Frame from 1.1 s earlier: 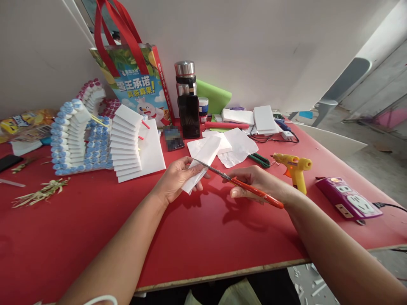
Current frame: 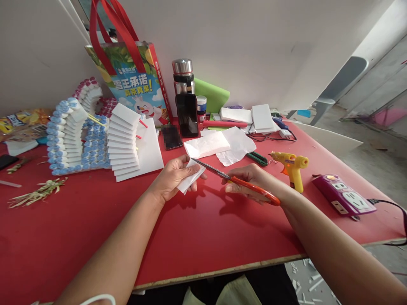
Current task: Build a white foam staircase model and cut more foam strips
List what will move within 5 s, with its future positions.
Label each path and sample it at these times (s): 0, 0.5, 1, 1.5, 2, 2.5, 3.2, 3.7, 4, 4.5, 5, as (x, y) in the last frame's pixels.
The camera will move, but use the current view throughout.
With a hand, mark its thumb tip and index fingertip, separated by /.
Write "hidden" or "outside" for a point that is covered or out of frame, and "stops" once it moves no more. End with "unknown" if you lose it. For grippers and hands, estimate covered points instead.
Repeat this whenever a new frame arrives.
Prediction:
red and yellow scissors: (234, 180) (238, 179) (237, 181) (237, 182) (237, 183) (241, 175) (263, 134) (262, 132) (266, 129) (270, 127) (246, 142)
white tissue piece: (191, 176) (190, 177) (191, 182) (190, 184) (190, 185) (193, 190) (216, 198) stops
white tissue offcut: (202, 149) (187, 185) stops
crumpled white tissue sheet: (235, 146) (235, 146) (235, 146) (235, 146) (235, 146) (235, 146) (235, 146) (235, 146) (235, 146) (237, 140) (210, 136)
left hand: (203, 166)/(200, 164) (201, 167)/(200, 161) (205, 175)/(207, 171) (205, 178)/(209, 166) (204, 179)/(209, 167) (208, 184)/(205, 184) (175, 173)/(189, 174) unknown
right hand: (224, 193)/(227, 190) (236, 193)/(230, 188) (235, 198)/(232, 190) (235, 200)/(230, 190) (235, 201)/(229, 190) (241, 190)/(228, 181) (255, 126)/(254, 134) (253, 125)/(253, 135) (257, 123)/(258, 135) (261, 121)/(261, 136) (238, 139)/(240, 143)

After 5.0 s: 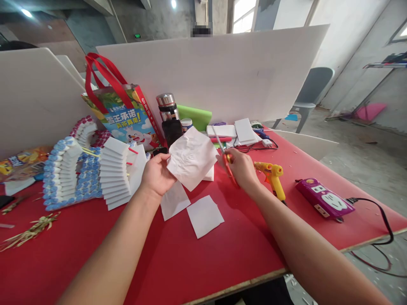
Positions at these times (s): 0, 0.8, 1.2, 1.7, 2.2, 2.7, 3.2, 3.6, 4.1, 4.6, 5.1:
red and yellow scissors: (226, 159) (207, 194) stops
crumpled white tissue sheet: (192, 158) (180, 164) (202, 172) (199, 176) (195, 180) (198, 181) (195, 183) (197, 182) (194, 180) stops
left hand: (172, 156)/(176, 151) (166, 171)/(172, 162) (168, 167)/(185, 169) (178, 173)/(183, 172) (171, 170)/(174, 174) (187, 180)/(187, 177) (175, 178)/(177, 173) (169, 181)/(178, 179) (178, 180)/(178, 168) (174, 172)/(178, 173) (186, 180)/(183, 172)
right hand: (219, 157)/(222, 159) (204, 161)/(199, 166) (210, 164)/(219, 166) (209, 165)/(217, 165) (207, 163)/(211, 167) (208, 162)/(210, 166) (209, 171)/(208, 168) (213, 167)/(214, 169) (206, 176)/(206, 165) (204, 176)/(205, 169) (202, 178)/(207, 172)

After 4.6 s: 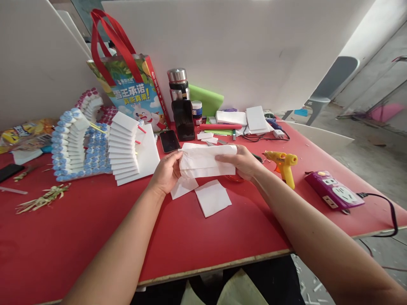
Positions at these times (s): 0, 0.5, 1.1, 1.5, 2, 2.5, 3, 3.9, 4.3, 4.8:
red and yellow scissors: (234, 177) (234, 177) (234, 177) (234, 177) (234, 177) (234, 177) (234, 177) (234, 177) (225, 162) (230, 153)
crumpled white tissue sheet: (207, 161) (205, 161) (205, 162) (202, 179) (203, 179) (203, 177) (202, 178) (198, 169) (196, 160) (190, 152)
left hand: (184, 152)/(188, 154) (197, 161)/(192, 154) (186, 168)/(184, 167) (193, 159)/(202, 180) (204, 174)/(205, 185) (205, 177)/(206, 183) (204, 177)/(207, 181) (198, 169)/(202, 172) (197, 167)/(198, 165) (190, 156)/(190, 159)
right hand: (217, 158)/(217, 151) (214, 160)/(218, 155) (222, 158)/(220, 157) (223, 171)/(215, 171) (222, 172)/(217, 172) (220, 170)/(215, 170) (220, 169)/(215, 170) (217, 156)/(212, 148) (232, 165)/(232, 159) (230, 160)/(231, 157)

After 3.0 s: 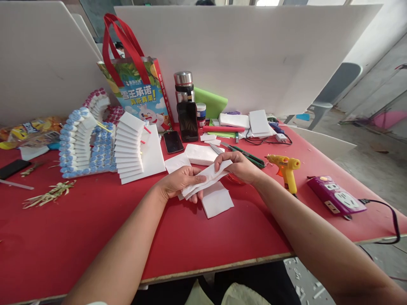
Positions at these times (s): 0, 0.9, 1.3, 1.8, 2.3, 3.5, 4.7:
red and yellow scissors: (231, 174) (231, 174) (228, 164) (234, 155) (227, 167) (224, 169) (236, 156)
crumpled white tissue sheet: (205, 179) (202, 170) (200, 162) (195, 153) (188, 149) (198, 159) (194, 157)
left hand: (208, 178)/(210, 182) (202, 170)/(205, 173) (200, 167)/(202, 166) (194, 157)/(194, 160) (189, 152)/(191, 155) (201, 159)/(202, 162) (202, 163)/(199, 154)
right hand: (223, 171)/(218, 171) (221, 158)/(216, 149) (235, 167)/(234, 161) (233, 162)/(233, 159) (225, 175)/(223, 168) (217, 179)/(223, 175) (231, 157)/(233, 160)

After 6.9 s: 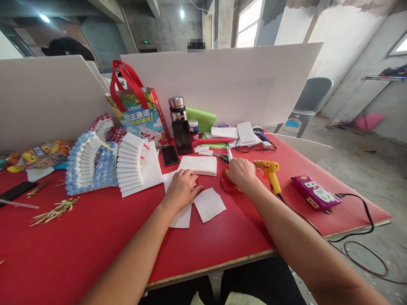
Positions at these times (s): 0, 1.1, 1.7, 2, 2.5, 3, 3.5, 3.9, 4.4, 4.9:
red and yellow scissors: (230, 171) (231, 186) stops
creased white tissue sheet: (198, 164) (200, 162) (196, 151) (192, 153) (188, 165) (196, 172) (196, 172) (201, 178) stops
left hand: (202, 185)/(197, 181) (197, 179)/(197, 177) (186, 157)/(190, 157) (182, 158)/(184, 157) (184, 160)/(190, 162) (190, 169)/(193, 166) (187, 168)/(188, 163) (186, 170)/(188, 166) (185, 176)/(188, 172) (181, 168)/(189, 173)
right hand: (230, 169)/(232, 169) (210, 166)/(210, 169) (218, 148)/(213, 149) (218, 149)/(217, 151) (194, 175)/(194, 178) (210, 162)/(209, 162) (213, 162)/(211, 158) (218, 159)/(217, 158) (219, 158)/(220, 158) (222, 153)/(221, 160)

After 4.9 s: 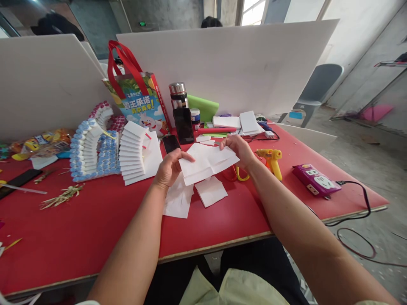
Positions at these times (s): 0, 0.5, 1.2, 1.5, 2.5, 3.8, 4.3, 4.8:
red and yellow scissors: (235, 170) (235, 170) (235, 170) (235, 170) (235, 170) (235, 170) (232, 164) (219, 147)
creased white tissue sheet: (206, 162) (200, 159) (202, 155) (202, 156) (208, 162) (204, 161) (195, 151) (185, 144)
left hand: (183, 155)/(191, 160) (190, 153)/(189, 151) (189, 151)/(188, 152) (193, 157)/(191, 151) (184, 169)/(194, 164) (207, 170)/(205, 171) (198, 160)/(195, 162) (191, 153)/(189, 153)
right hand: (225, 140)/(223, 148) (217, 150)/(215, 146) (215, 155)/(213, 148) (216, 154)/(215, 149) (227, 157)/(222, 154) (214, 144)/(220, 149) (231, 167)/(232, 160) (222, 155)/(226, 152)

